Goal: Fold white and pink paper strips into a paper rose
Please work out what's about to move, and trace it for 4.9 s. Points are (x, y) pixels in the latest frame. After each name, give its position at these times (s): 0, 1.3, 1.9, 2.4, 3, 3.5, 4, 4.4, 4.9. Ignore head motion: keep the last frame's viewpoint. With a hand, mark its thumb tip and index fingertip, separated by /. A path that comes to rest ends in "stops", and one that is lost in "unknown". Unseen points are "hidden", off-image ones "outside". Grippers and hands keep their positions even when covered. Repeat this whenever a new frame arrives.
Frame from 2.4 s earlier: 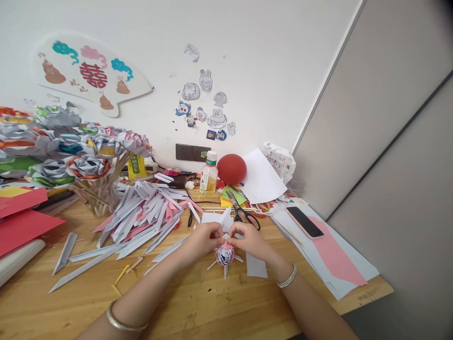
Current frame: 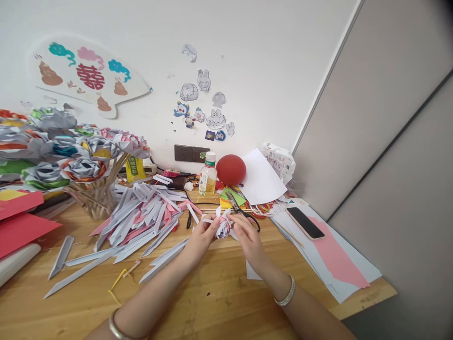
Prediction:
white and pink paper rose: (224, 227) (232, 264) (232, 247) (227, 246) (226, 248) (226, 246) (229, 260) (230, 266) (226, 246)
left hand: (224, 219)/(224, 224) (231, 235)/(228, 239) (233, 245)/(230, 242) (227, 233)/(222, 236) (226, 236)/(224, 238) (227, 235)/(227, 236) (231, 247)/(224, 245) (228, 255)/(222, 249) (226, 228)/(225, 230)
right hand: (236, 225)/(227, 215) (231, 230)/(230, 234) (232, 229)/(231, 233) (228, 236)/(226, 234) (227, 238)/(227, 233) (228, 237)/(233, 234) (227, 246)/(230, 244) (226, 253)/(230, 249) (229, 234)/(231, 235)

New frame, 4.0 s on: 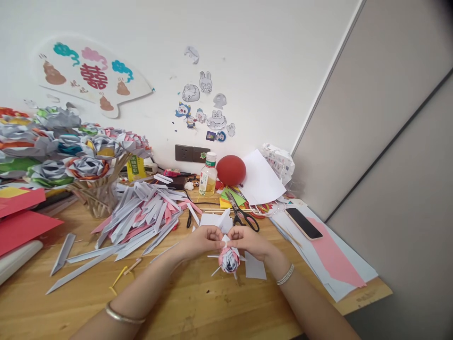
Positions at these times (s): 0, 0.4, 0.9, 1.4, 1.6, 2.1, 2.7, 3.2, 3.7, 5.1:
white and pink paper rose: (229, 259) (229, 265) (225, 245) (225, 235) (222, 235) (223, 234) (221, 225) (221, 236) (223, 230) (224, 235)
left hand: (230, 245)/(223, 244) (228, 254)/(221, 247) (226, 227)/(224, 230) (228, 225)/(223, 228) (226, 222)/(222, 226) (226, 223)/(223, 235) (219, 218)/(223, 224) (220, 217)/(227, 235) (215, 214)/(220, 213) (229, 226)/(232, 231)
right hand: (226, 245)/(230, 243) (225, 252)/(229, 248) (229, 233)/(230, 234) (230, 225)/(230, 222) (229, 228)/(229, 226) (229, 229)/(225, 229) (231, 226)/(226, 214) (232, 227)/(228, 224) (234, 222)/(230, 227) (233, 231)/(228, 224)

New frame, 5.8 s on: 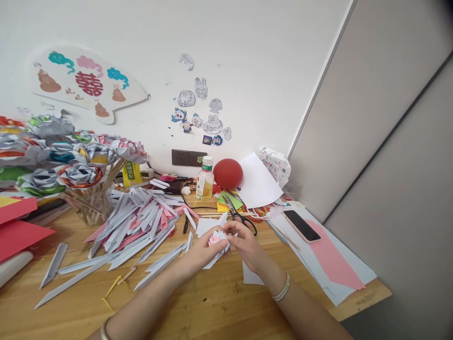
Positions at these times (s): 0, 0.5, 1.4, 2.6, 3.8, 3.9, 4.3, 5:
white and pink paper rose: (218, 242) (217, 241) (222, 244) (220, 239) (216, 245) (215, 245) (212, 231) (221, 233)
left hand: (231, 240)/(228, 243) (227, 240)/(224, 240) (230, 258)/(230, 236) (214, 222)/(211, 222) (217, 230)/(213, 233) (216, 229)/(212, 232) (209, 221)/(205, 226) (224, 252)/(222, 222)
right hand: (227, 237)/(224, 230) (226, 236)/(222, 231) (228, 229)/(228, 228) (233, 227)/(235, 227) (224, 235)/(217, 237) (224, 234)/(217, 236) (224, 236)/(221, 228) (230, 227)/(229, 232)

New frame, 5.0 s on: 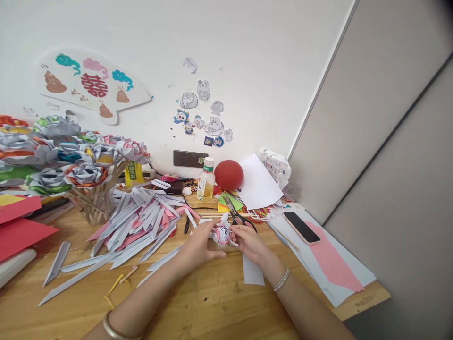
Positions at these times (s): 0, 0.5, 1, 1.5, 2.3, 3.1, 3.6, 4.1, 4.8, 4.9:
left hand: (224, 253)/(223, 222) (222, 231)/(217, 225) (227, 235)/(222, 232) (224, 229)/(221, 232) (225, 238)/(225, 229) (231, 242)/(220, 232) (230, 241)/(220, 234) (229, 238)/(221, 236) (228, 235)/(221, 236) (228, 234)/(220, 234)

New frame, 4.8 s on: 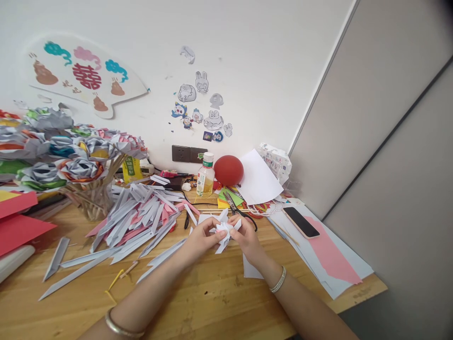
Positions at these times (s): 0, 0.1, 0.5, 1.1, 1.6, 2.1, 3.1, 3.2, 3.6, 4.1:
white and pink paper rose: (224, 230) (223, 229) (221, 227) (223, 232) (220, 233) (222, 239) (219, 248) (220, 249) (220, 257) (223, 232)
left hand: (228, 230)/(221, 231) (228, 229)/(220, 229) (225, 231)/(220, 223) (226, 236)/(225, 228) (221, 228)/(229, 229) (223, 230)/(225, 240) (222, 229)/(218, 236) (223, 233)/(220, 236) (220, 243)/(217, 243) (219, 222)/(220, 227)
right hand: (230, 229)/(230, 226) (229, 228)/(228, 226) (233, 220)/(233, 219) (229, 225)/(228, 222) (226, 229)/(225, 231) (225, 232)/(224, 230) (223, 234)/(227, 236) (222, 234)/(227, 236) (220, 244)/(223, 240) (230, 223)/(235, 227)

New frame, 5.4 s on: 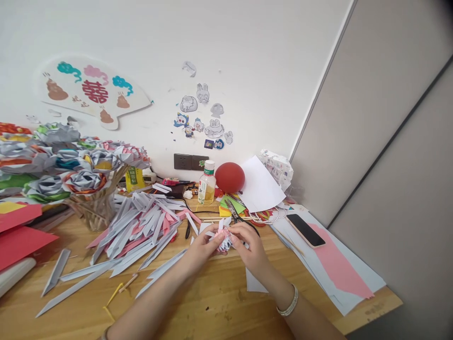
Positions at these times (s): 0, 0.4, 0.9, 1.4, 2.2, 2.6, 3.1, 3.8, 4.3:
left hand: (227, 233)/(228, 230) (223, 229)/(226, 227) (226, 235)/(211, 211) (224, 237)/(222, 222) (231, 242)/(231, 230) (230, 238)/(229, 225) (230, 243)/(230, 224) stops
right hand: (232, 236)/(226, 233) (236, 234)/(227, 230) (235, 232)/(227, 226) (228, 239)/(225, 224) (231, 238)/(229, 234) (233, 235)/(232, 226) (235, 236)/(233, 236) (233, 236)/(228, 228) (232, 236)/(227, 229)

